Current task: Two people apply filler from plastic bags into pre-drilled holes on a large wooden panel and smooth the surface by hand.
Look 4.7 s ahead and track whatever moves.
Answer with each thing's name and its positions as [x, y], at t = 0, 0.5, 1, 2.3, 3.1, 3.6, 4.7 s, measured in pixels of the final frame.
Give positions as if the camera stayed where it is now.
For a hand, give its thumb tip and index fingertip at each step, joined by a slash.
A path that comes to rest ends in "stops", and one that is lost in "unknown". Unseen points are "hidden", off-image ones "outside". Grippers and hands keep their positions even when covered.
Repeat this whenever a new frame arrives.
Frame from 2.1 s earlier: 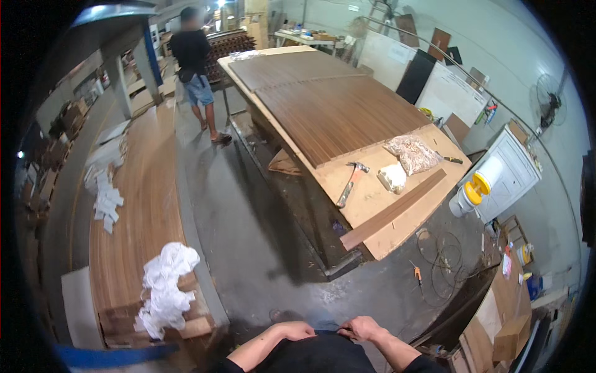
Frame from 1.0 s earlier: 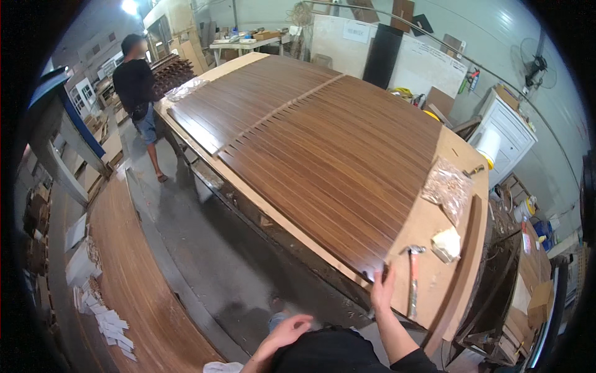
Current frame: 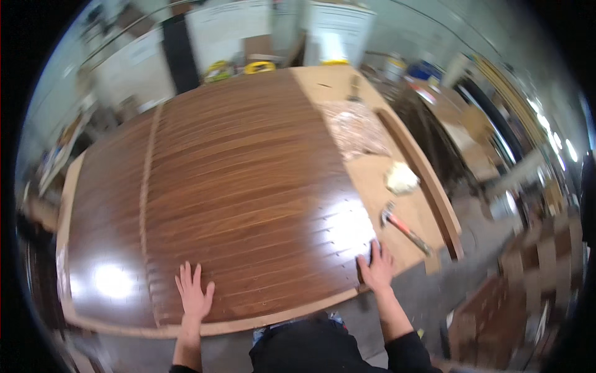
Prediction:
plastic bag of cream-colored filler: [401, 178] [401, 178] [404, 182] [292, 285] [296, 308] [299, 304] [304, 291]
left hand: [211, 286]/[197, 266] [213, 290]/[201, 269] [214, 296]/[201, 274] [277, 319]/[268, 294] [261, 323]/[258, 315] [256, 313]/[251, 310] [247, 301]/[241, 296]
right hand: [360, 259]/[374, 243] [383, 230]/[399, 219] [405, 186]/[418, 179] [310, 278]/[281, 263] [310, 307]/[293, 273] [308, 308]/[298, 271] [307, 303]/[303, 265]

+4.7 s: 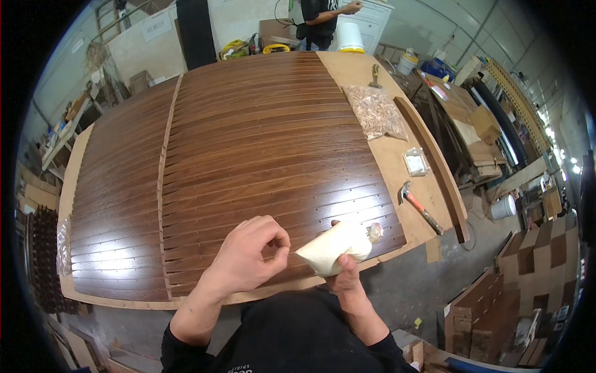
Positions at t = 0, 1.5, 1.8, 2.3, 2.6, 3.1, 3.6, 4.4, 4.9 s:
left hand: [287, 253]/[282, 247] [293, 267]/[289, 262] [303, 268]/[304, 258] [303, 259]/[304, 254] [306, 255]/[307, 251] [305, 249]/[306, 247] [307, 252]/[307, 252] [291, 248]/[287, 237] [316, 268]/[315, 251]
right hand: [339, 258]/[331, 224] [346, 254]/[334, 230] [352, 252]/[334, 230] stops

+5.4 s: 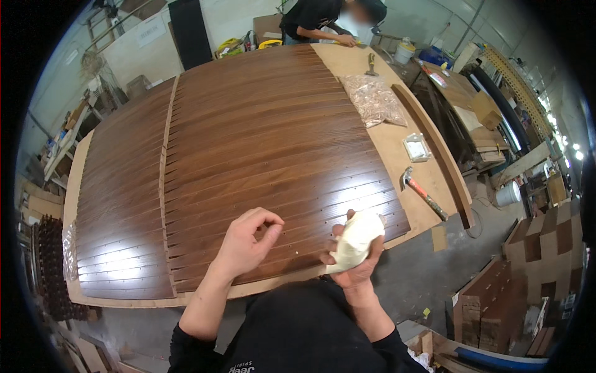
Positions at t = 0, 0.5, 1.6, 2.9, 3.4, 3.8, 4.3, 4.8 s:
plastic bag of cream-colored filler: [358, 240] [369, 252] [324, 261] [347, 289] [260, 274] [248, 271] [243, 269] [241, 268]
left hand: [277, 231]/[278, 227] [296, 273]/[296, 249] [188, 312]/[210, 300] [274, 241]/[259, 220] [194, 247]/[185, 229] stops
right hand: [384, 236]/[350, 213] [396, 243]/[366, 225] [352, 248]/[314, 232] [371, 285]/[347, 260] [259, 277]/[267, 259] [236, 276]/[256, 260] [233, 273]/[248, 259] [233, 272]/[244, 259]

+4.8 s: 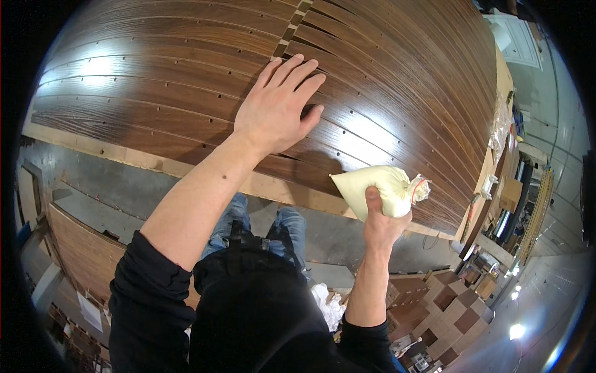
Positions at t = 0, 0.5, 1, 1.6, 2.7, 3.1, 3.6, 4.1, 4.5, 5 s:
plastic bag of cream-colored filler: [375, 189] [398, 204] [422, 203] [384, 174] [391, 148] [387, 144] [401, 133] [393, 127] [408, 114] [398, 108]
left hand: [318, 106]/[321, 76] [318, 106]/[323, 76] [311, 104]/[318, 74] [314, 109]/[322, 73] [311, 112]/[320, 75] stops
right hand: [363, 187]/[381, 178] [415, 210]/[410, 187] [447, 220]/[430, 180] [375, 174]/[389, 163] [384, 145]/[395, 139] [376, 139]/[387, 134] [396, 128]/[406, 123] [385, 123]/[396, 119] [407, 107]/[414, 106] [392, 102]/[402, 102]

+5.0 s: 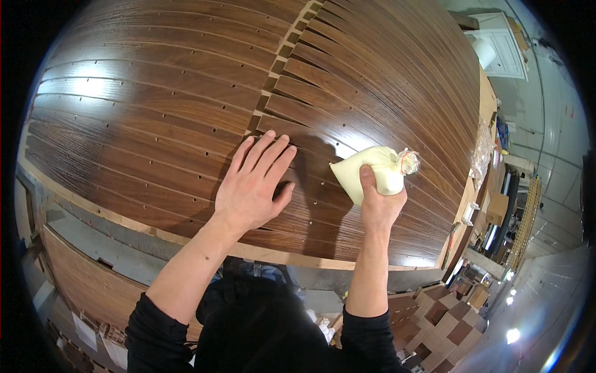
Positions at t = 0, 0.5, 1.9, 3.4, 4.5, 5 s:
plastic bag of cream-colored filler: [370, 171] [385, 155] [413, 167] [395, 127] [396, 110] [410, 104]
left hand: [287, 184]/[292, 148] [286, 186]/[290, 151] [340, 105]/[346, 71] [338, 105]/[344, 70] stops
right hand: [363, 167]/[375, 162] [380, 146]/[388, 144] [446, 178]/[416, 148] [389, 121]/[397, 120] [389, 104]/[396, 104] [408, 97]/[413, 97]

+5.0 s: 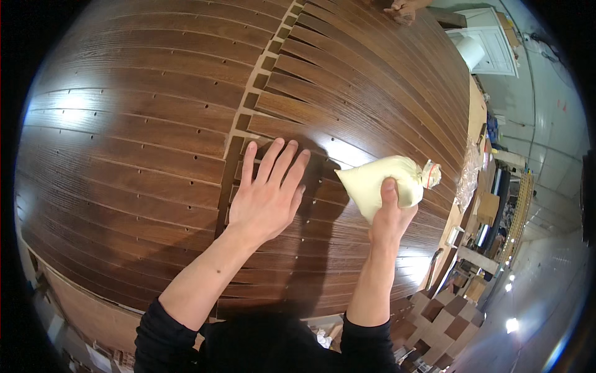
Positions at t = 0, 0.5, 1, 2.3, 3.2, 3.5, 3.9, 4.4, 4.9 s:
plastic bag of cream-colored filler: [383, 183] [371, 169] [382, 154] [382, 128] [390, 111] [389, 111] [394, 95] [394, 95] [397, 77]
left hand: [299, 188]/[303, 154] [300, 189]/[304, 153] [300, 191]/[303, 155] [304, 196]/[304, 156] [306, 198]/[304, 157] stops
right hand: [380, 178]/[387, 169] [364, 163]/[373, 157] [381, 147]/[388, 141] [379, 117]/[387, 113] [387, 99]/[394, 98] [390, 99]/[396, 98] [396, 83]/[400, 83] [395, 82]/[400, 82] [399, 63]/[401, 64]

